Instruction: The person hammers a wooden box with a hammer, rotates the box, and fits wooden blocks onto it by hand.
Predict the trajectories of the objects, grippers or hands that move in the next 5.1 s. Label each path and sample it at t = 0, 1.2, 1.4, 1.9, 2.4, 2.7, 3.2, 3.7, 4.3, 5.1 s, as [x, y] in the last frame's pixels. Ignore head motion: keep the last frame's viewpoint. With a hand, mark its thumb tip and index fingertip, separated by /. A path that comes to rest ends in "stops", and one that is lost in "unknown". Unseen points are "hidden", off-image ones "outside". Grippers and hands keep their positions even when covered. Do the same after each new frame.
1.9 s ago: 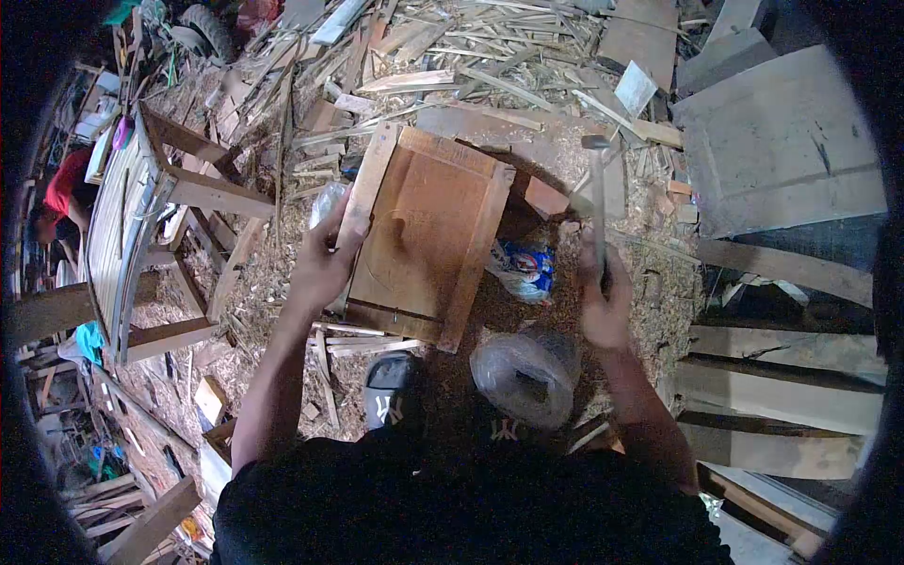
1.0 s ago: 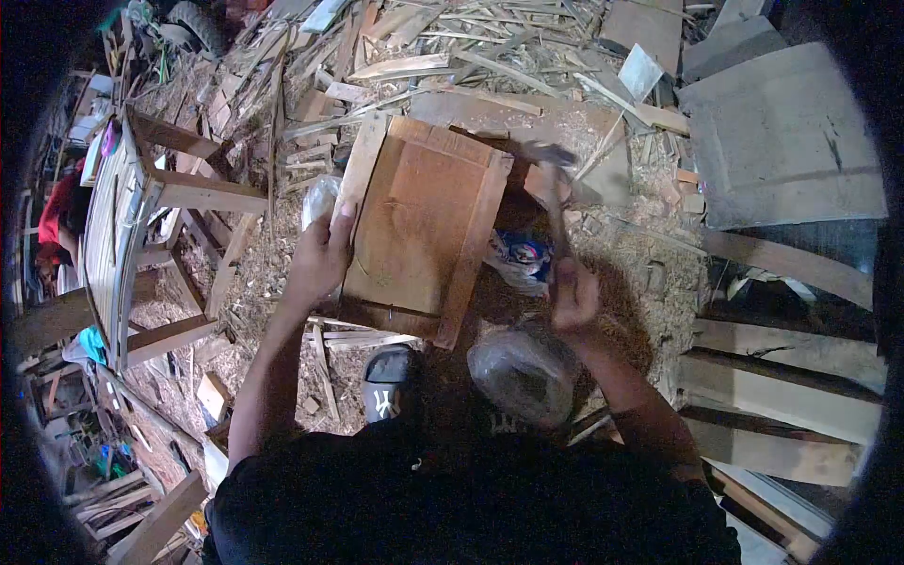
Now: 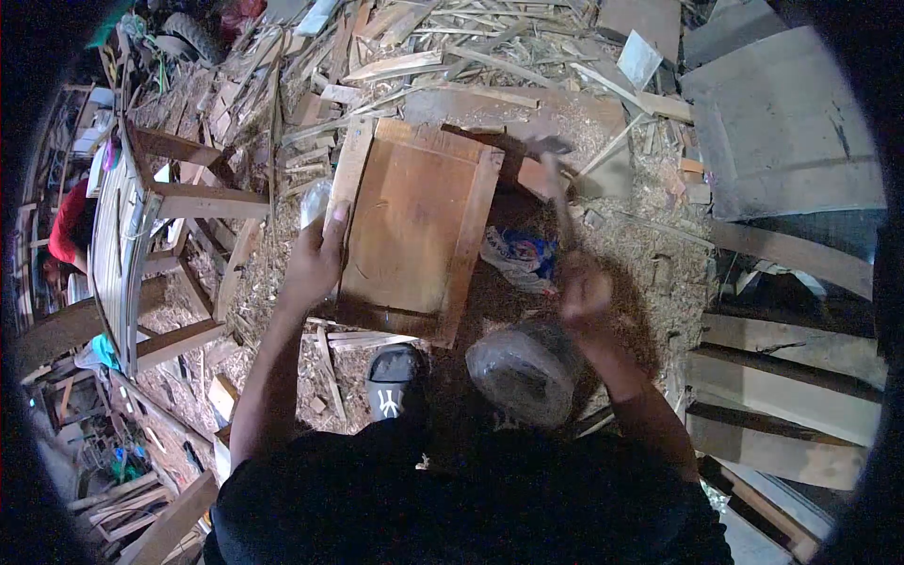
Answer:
wooden box frame with panel: [411, 230] [409, 230] [409, 231] [402, 233] [302, 249] [295, 250] [313, 252] [331, 246] [326, 230] [366, 243]
claw hammer with wooden handle: [562, 209] [537, 212] [616, 183] [591, 202] [610, 210] [611, 207] stops
large curved reddish wood block: [520, 167] [520, 167] [520, 167] [520, 167] [520, 167] [520, 167] [520, 167] [504, 161] [515, 133] [520, 132]
square wooden leg piece: hidden hidden hidden hidden [490, 205] [490, 205] [490, 205] [490, 205] [485, 186] [478, 158]
left hand: [342, 206]/[341, 207] [340, 209]/[340, 212] [343, 206]/[340, 209] [332, 207]/[330, 213] [250, 230]/[286, 217] [270, 237]/[306, 239] [268, 239]/[314, 231] [282, 233]/[317, 228] [277, 212]/[315, 213] [302, 201]/[318, 210]
right hand: [556, 261]/[552, 257] [550, 273]/[567, 253] [563, 274]/[576, 248] [583, 248]/[571, 251] [613, 242]/[615, 237] [616, 241]/[620, 229] [614, 219]/[625, 197] [547, 184]/[549, 163] [503, 155]/[507, 132] [468, 167]/[465, 136]

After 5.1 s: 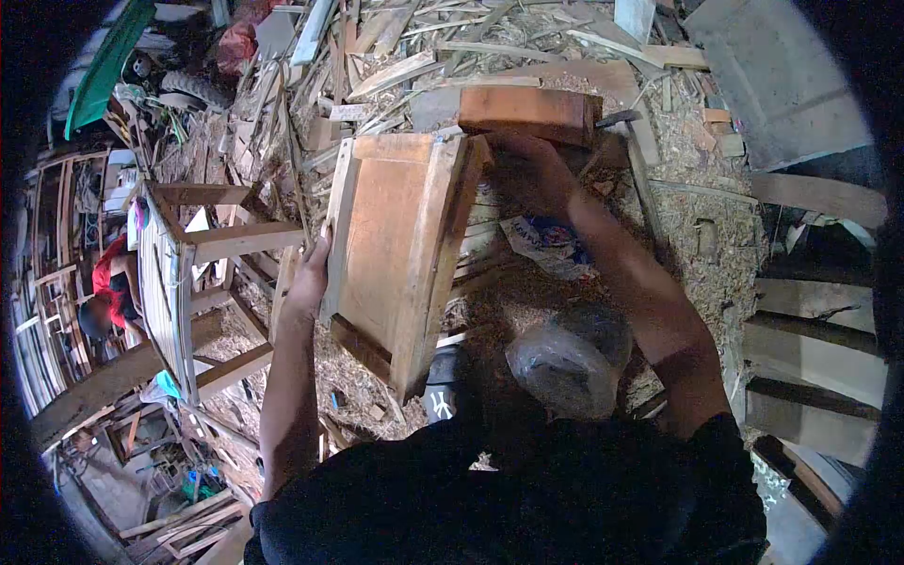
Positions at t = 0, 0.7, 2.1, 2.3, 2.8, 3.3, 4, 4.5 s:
wooden box frame with panel: [395, 254] [383, 215] stops
left hand: [323, 226]/[344, 230] [312, 173]/[322, 179] [314, 166]/[318, 178] [315, 165]/[322, 180] [317, 171]/[320, 177] [310, 168]/[315, 172] [307, 190]/[319, 152] [300, 198]/[316, 148]
right hand: [476, 162]/[468, 131] [523, 168]/[513, 143] [513, 168]/[500, 146] [506, 163]/[488, 137] [501, 172]/[478, 140] [501, 165]/[484, 139] [506, 159]/[489, 133] [501, 161]/[481, 138]

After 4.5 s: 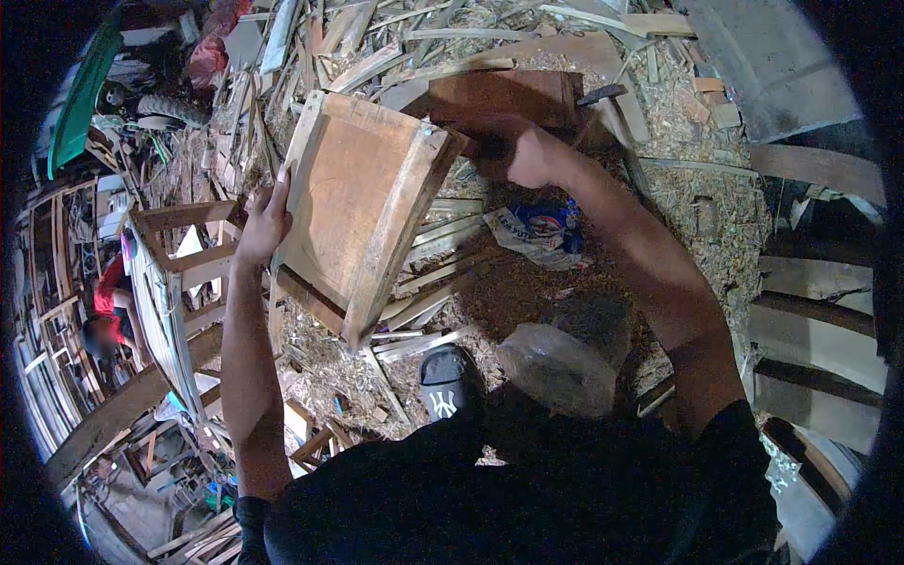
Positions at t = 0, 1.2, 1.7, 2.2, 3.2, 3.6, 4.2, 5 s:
wooden box frame with panel: [362, 212] [357, 214] [354, 222] [352, 228] [357, 229] [355, 223] [363, 215] [360, 205]
square wooden leg piece: [466, 145] [458, 156] [459, 160] [459, 164] [459, 165] [457, 149] [461, 146] hidden
left hand: [277, 212]/[285, 160] [283, 207]/[284, 165] [282, 223]/[286, 178] [282, 230]/[283, 185] [288, 205]/[295, 224] [284, 191]/[293, 208] [294, 177]/[296, 186] [287, 166]/[288, 192]
right hand: [476, 153]/[453, 130] [484, 164]/[462, 136] [476, 171]/[455, 141] [478, 174]/[459, 140] [480, 175]/[457, 141] [479, 167]/[467, 129] [604, 142]/[618, 129] [635, 180]/[629, 182]

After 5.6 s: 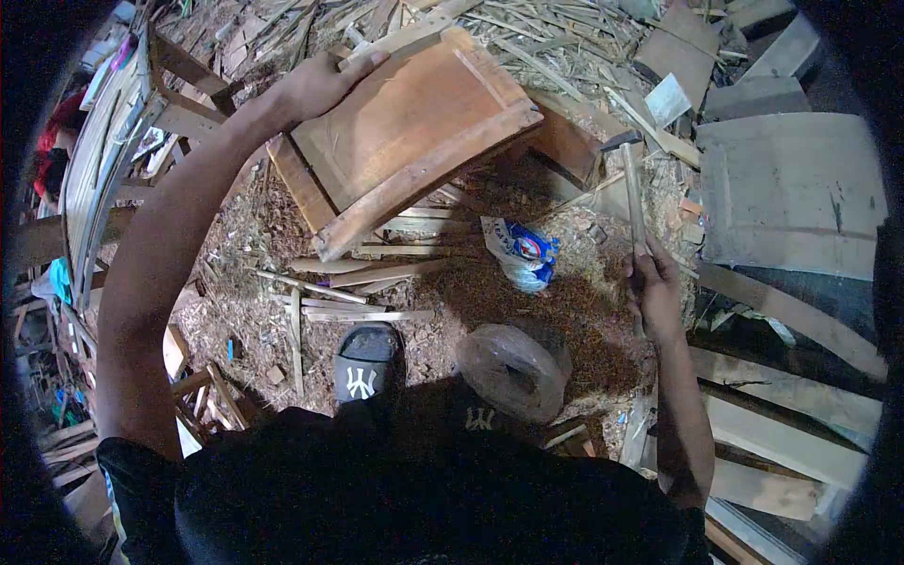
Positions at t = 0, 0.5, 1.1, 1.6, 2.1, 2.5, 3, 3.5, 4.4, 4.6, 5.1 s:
claw hammer with wooden handle: [634, 201] [632, 195] [650, 178] [614, 162] [590, 166] [591, 165] [639, 147] [745, 137] [820, 202] [584, 154] [569, 162]
left hand: [380, 54]/[347, 82] [390, 48]/[354, 70] [387, 45]/[352, 74] [388, 46]/[351, 73] [378, 46]/[346, 65] [386, 45]/[352, 66] [386, 47]/[351, 73] [384, 48]/[347, 75] [386, 52]/[345, 75] [379, 45]/[342, 62] [384, 47]/[357, 62]
right hand: [636, 243]/[631, 228] [640, 250]/[642, 218] [655, 241]/[668, 200] [637, 226]/[636, 176] [619, 228]/[615, 175] [619, 233]/[616, 178] [651, 230]/[645, 168] [679, 237]/[696, 185] [683, 265]/[698, 217] [610, 255]/[614, 182] [611, 261]/[612, 186]

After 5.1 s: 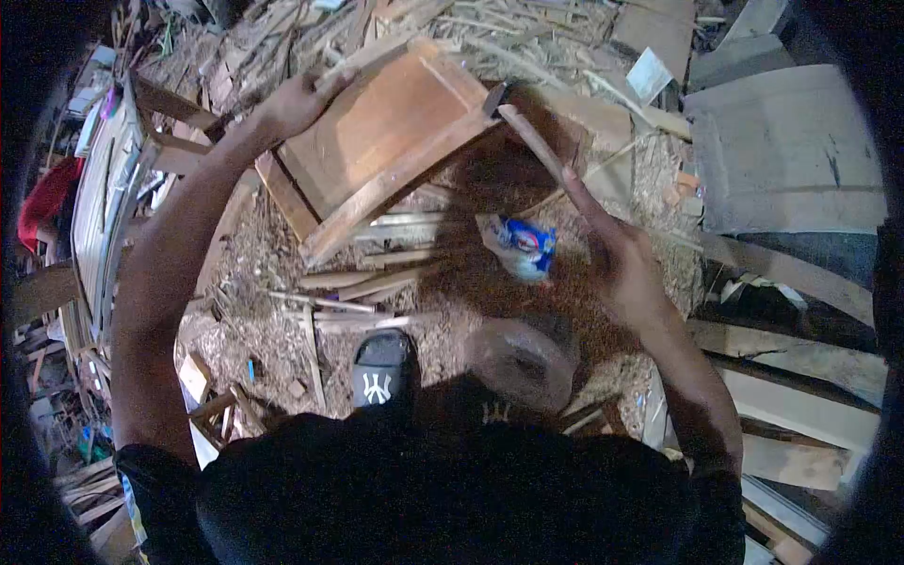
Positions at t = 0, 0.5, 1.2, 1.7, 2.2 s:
wooden box frame with panel: [379, 144] [384, 144] [368, 149] [332, 162] [292, 165]
claw hammer with wooden handle: [542, 153] [640, 200] [628, 211] stops
square wooden leg piece: hidden hidden [490, 138] [502, 141] [460, 153]
left hand: [354, 68]/[334, 83] [349, 78]/[326, 98] [330, 89]/[305, 113] [282, 109]/[283, 112] [237, 108]/[260, 106]
right hand: [599, 245]/[587, 170] [636, 233]/[646, 215] [500, 172]/[501, 159] [506, 166]/[504, 123] [461, 169]/[466, 111]

